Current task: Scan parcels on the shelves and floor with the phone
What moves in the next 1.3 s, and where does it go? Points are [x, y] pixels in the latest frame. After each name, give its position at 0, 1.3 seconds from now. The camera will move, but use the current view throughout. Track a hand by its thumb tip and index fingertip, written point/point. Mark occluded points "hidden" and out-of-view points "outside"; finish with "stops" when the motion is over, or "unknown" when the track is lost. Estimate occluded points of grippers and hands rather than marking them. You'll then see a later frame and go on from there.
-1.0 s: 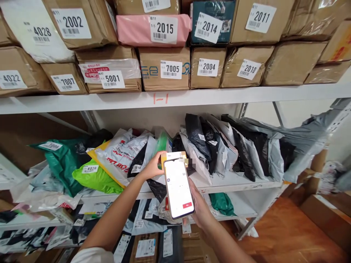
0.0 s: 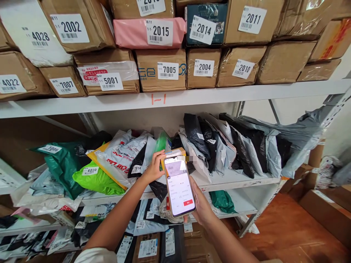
right hand: [189, 180]/[178, 174] [189, 209]/[184, 176]

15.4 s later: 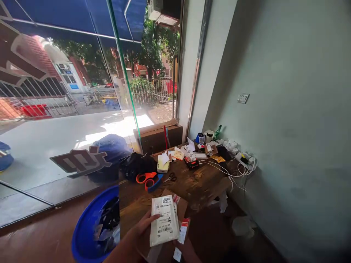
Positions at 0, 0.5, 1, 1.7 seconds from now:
smartphone: hidden [202, 190] [195, 189] [193, 181]
white labelled mailer parcel: [164, 219] [174, 186] [174, 186] [168, 191]
flat brown cardboard parcel: [174, 219] [187, 185] [171, 193] [171, 195]
left hand: [159, 213]/[161, 209] [162, 185]/[155, 187] unknown

